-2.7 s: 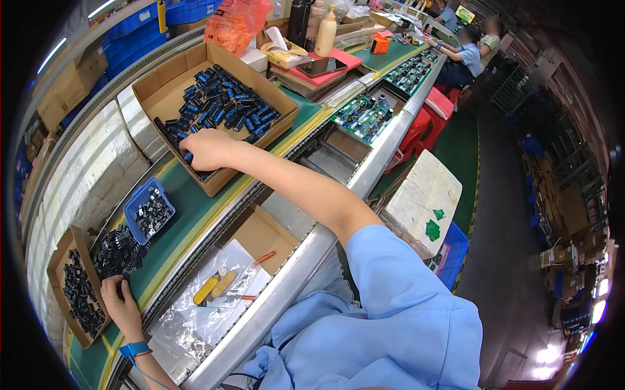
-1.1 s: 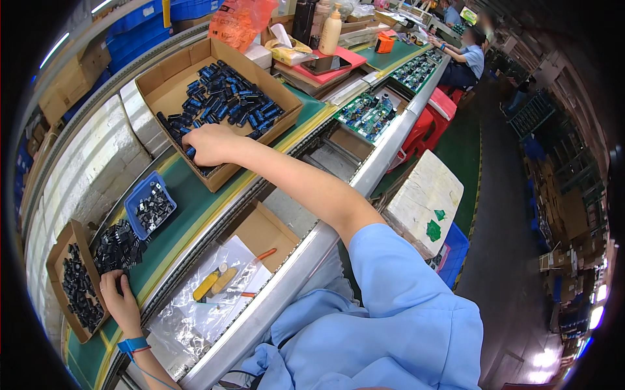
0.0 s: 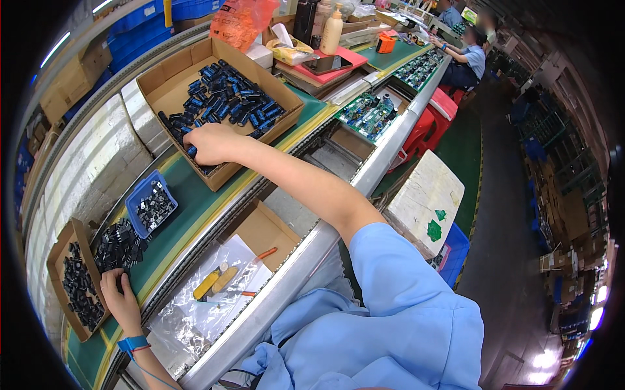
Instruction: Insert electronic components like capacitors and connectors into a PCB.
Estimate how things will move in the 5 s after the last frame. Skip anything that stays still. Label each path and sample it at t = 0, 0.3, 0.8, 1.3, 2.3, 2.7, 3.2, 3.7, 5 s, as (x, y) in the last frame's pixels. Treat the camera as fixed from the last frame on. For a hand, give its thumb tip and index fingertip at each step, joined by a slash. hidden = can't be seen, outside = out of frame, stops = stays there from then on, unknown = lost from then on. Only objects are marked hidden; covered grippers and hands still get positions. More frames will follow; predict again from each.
right hand: (194, 158)/(189, 150) (194, 158)/(189, 151) (193, 158)/(188, 150) (195, 157)/(188, 150) (206, 144)/(198, 133) (209, 141)/(198, 130) (214, 136)/(202, 124) (213, 136)/(202, 125) (213, 136)/(206, 122)

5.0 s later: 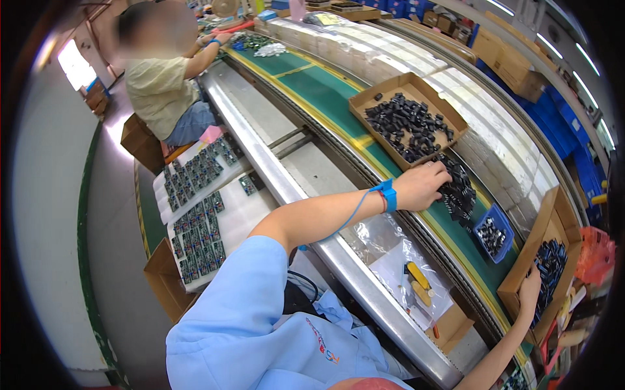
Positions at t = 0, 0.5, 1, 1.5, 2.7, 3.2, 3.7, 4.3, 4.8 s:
left hand: (438, 197)/(448, 181) (436, 196)/(448, 177) (435, 195)/(451, 187) (434, 192)/(447, 179) (433, 190)/(448, 186) stops

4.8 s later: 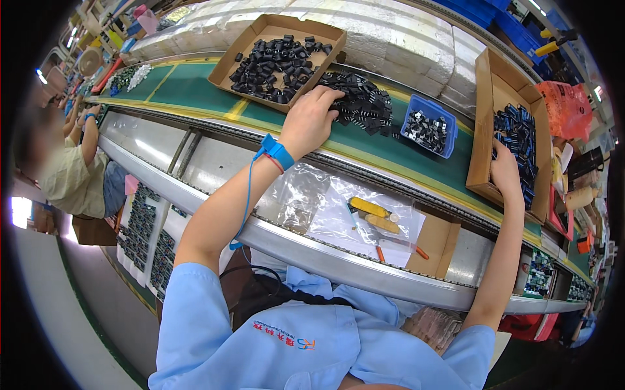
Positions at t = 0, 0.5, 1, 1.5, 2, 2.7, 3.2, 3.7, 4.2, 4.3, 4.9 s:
left hand: (335, 111)/(341, 96) (338, 112)/(347, 103) (327, 113)/(348, 97) (344, 111)/(357, 100) (341, 114)/(352, 107) (343, 115)/(352, 101) (348, 117)/(351, 112) (334, 96)/(338, 73) (338, 116)/(348, 93) stops

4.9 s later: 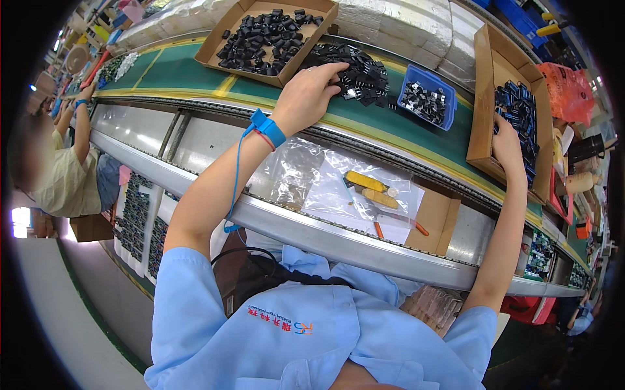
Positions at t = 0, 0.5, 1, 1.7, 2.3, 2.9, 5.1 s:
left hand: (335, 89)/(345, 66) (339, 85)/(348, 66) (342, 86)/(349, 68) (348, 92)/(355, 76) (354, 101)/(360, 94) (349, 101)/(353, 92) (329, 90)/(333, 84)

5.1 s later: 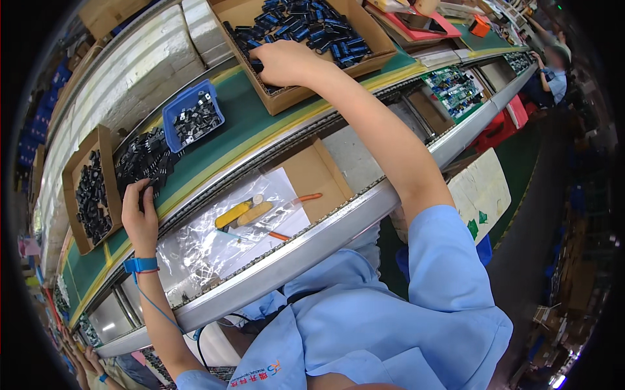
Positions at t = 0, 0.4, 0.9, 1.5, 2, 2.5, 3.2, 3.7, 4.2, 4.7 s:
green printed circuit board panel: (89, 331) (89, 331) (89, 331) (89, 331) (110, 314) (142, 290) (215, 238) stops
left hand: (146, 190)/(144, 184) (149, 188)/(137, 171) (155, 179)/(146, 166) (68, 314)/(65, 316) (98, 336)/(101, 343) (117, 316)/(111, 312) (162, 250)/(145, 227) (152, 175)/(138, 165) (125, 172)/(124, 164) (119, 171)/(116, 159)
right hand: (263, 74)/(251, 61) (269, 66)/(258, 56) (291, 50)/(286, 36) (301, 48)/(292, 35) (305, 47)/(298, 34) (287, 50)/(281, 37) (279, 53)/(272, 38) (269, 54)/(265, 38) (268, 48)/(266, 34) (283, 43)/(270, 27)

